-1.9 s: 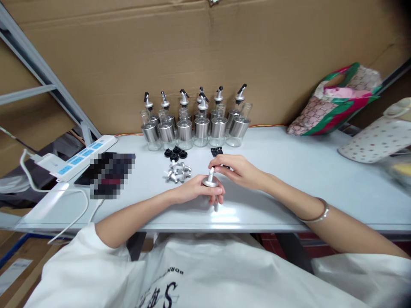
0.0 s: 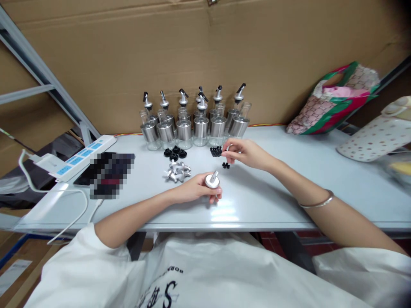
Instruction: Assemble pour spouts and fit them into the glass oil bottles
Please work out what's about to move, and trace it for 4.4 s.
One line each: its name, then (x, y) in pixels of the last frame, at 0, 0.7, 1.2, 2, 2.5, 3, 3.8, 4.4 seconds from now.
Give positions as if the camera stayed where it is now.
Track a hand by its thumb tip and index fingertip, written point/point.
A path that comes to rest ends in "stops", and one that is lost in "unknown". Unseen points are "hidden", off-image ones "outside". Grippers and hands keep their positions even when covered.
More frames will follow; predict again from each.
right hand: (221, 155)/(226, 155) (235, 164)/(227, 165) (230, 168)/(223, 165) (223, 170)/(221, 167) (221, 169)/(217, 166) (222, 169)/(218, 169) (227, 166)/(224, 169) (229, 168)/(223, 164)

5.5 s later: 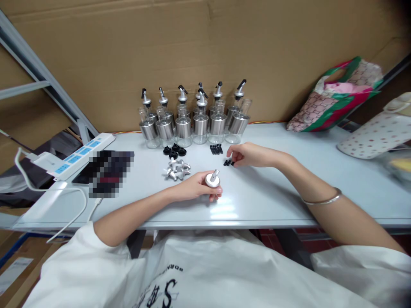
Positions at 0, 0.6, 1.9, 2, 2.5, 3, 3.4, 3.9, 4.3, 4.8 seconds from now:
silver pour spout: (213, 179) (213, 179) (213, 179) (214, 179) (213, 179) (213, 180) (210, 174) (207, 180) (207, 184) (206, 190)
left hand: (231, 193)/(217, 190) (231, 193)/(217, 189) (229, 194)/(217, 190) (229, 193)/(217, 190) (230, 194)/(217, 190) (230, 193)/(217, 190) (223, 187)/(211, 188) (220, 197)/(212, 196) (218, 202)/(200, 192) (214, 210)/(193, 200)
right hand: (235, 165)/(229, 160) (232, 164)/(224, 160) (224, 169)/(221, 166) (224, 169)/(221, 166) (225, 167)/(221, 169) (227, 167)/(222, 167) (219, 170)/(205, 160) (216, 176)/(204, 179) (214, 178)/(210, 180) (215, 177)/(213, 181)

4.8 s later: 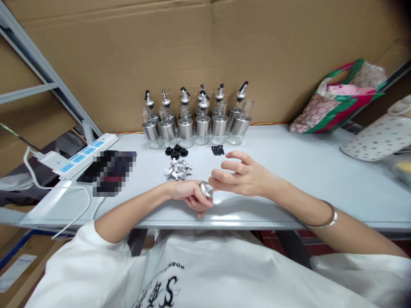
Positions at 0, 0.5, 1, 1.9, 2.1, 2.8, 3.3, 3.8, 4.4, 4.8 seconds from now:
silver pour spout: (207, 190) (208, 182) (210, 175) (224, 156) (223, 157) (207, 177) (197, 173) (195, 171) (200, 167) (196, 174)
black rubber stopper: hidden (201, 181) (203, 175) (164, 144) (163, 149) (164, 156) (165, 156) (166, 156) hidden hidden
pile of silver spouts: (179, 169) (179, 169) (179, 169) (179, 169) (179, 169) (179, 169) (179, 169) (179, 169) (185, 170) (190, 173)
left hand: (215, 210)/(194, 199) (216, 199)/(198, 189) (197, 177)/(197, 182) (154, 150)/(164, 142) (155, 151)/(163, 149) (160, 158)/(166, 157) (162, 158)/(165, 153) (162, 154)/(169, 151) (184, 182)/(192, 160) (196, 185)/(201, 169)
right hand: (215, 177)/(214, 181) (213, 183)/(219, 181) (213, 177)/(225, 177) (229, 153)/(233, 163) (228, 153)/(234, 163) (218, 172)/(214, 179) (213, 180)/(204, 178) (214, 182)/(203, 178) (212, 182)/(201, 174) (214, 182)/(198, 180)

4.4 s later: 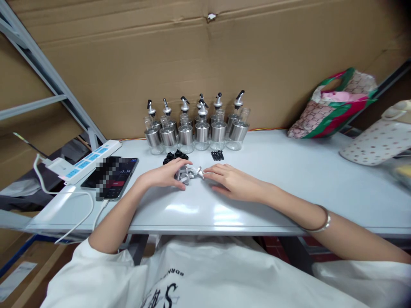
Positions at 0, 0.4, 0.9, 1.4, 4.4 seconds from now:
pile of silver spouts: (186, 175) (190, 178) (185, 177) (178, 179) (174, 179)
left hand: (185, 187)/(193, 165) (197, 190)/(201, 174) (189, 189)/(193, 171) (162, 176)/(174, 157) (166, 131)/(160, 110)
right hand: (212, 187)/(202, 179) (214, 187)/(199, 185) (211, 193)/(200, 181) (175, 197)/(173, 161) (248, 70)/(241, 83)

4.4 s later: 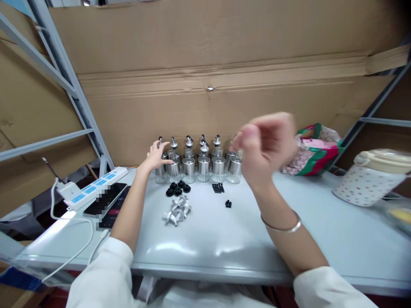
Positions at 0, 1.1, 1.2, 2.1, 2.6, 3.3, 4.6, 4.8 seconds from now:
glass oil bottle with steel sleeve: (204, 167) (204, 167) (204, 167) (199, 170) (217, 191) (214, 218) (215, 220) (215, 222)
silver pour spout: (204, 148) (203, 148) (203, 148) (204, 142) (221, 163) (219, 192) (222, 195) (224, 193)
black spout flip lever: hidden hidden hidden (202, 134) (220, 155) (217, 183) (224, 186) (227, 181)
left hand: (172, 162)/(169, 144) (173, 161)/(173, 151) (175, 160)/(175, 151) (208, 168)/(206, 146) (231, 198)/(224, 166) (229, 228)/(226, 209) (227, 230)/(222, 212) (229, 232)/(221, 215)
right hand: (237, 134)/(233, 140) (201, 156)/(197, 149) (201, 154)/(198, 149) (198, 146)/(206, 138) (214, 166)/(218, 158) (214, 202)/(212, 178) (215, 204)/(220, 181) (224, 202)/(224, 179)

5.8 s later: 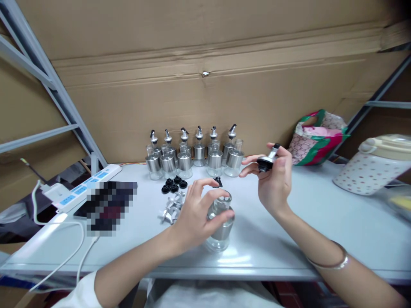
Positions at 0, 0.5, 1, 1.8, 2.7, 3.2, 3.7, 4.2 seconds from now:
glass oil bottle with steel sleeve: (220, 223) (201, 172) (201, 161) stops
silver pour spout: (268, 160) (278, 157) (261, 163) (215, 193) (200, 205) (205, 210) (205, 210) (217, 228)
black spout flip lever: (276, 147) (288, 144) (267, 150) (211, 179) (205, 195) (219, 193) (230, 182) (221, 182)
left hand: (231, 210)/(226, 195) (207, 159)/(205, 157) (205, 150)/(204, 148) (207, 198)/(208, 192) (212, 209)/(201, 208) (215, 216)/(203, 215) (211, 215)/(203, 214) (224, 237)/(215, 231)
right hand: (282, 157)/(270, 150) (291, 152)/(281, 146) (268, 159)/(262, 152) (209, 183)/(212, 184) (204, 205)/(201, 191) (226, 190)/(216, 196) (232, 183)/(229, 186) (231, 183)/(219, 178)

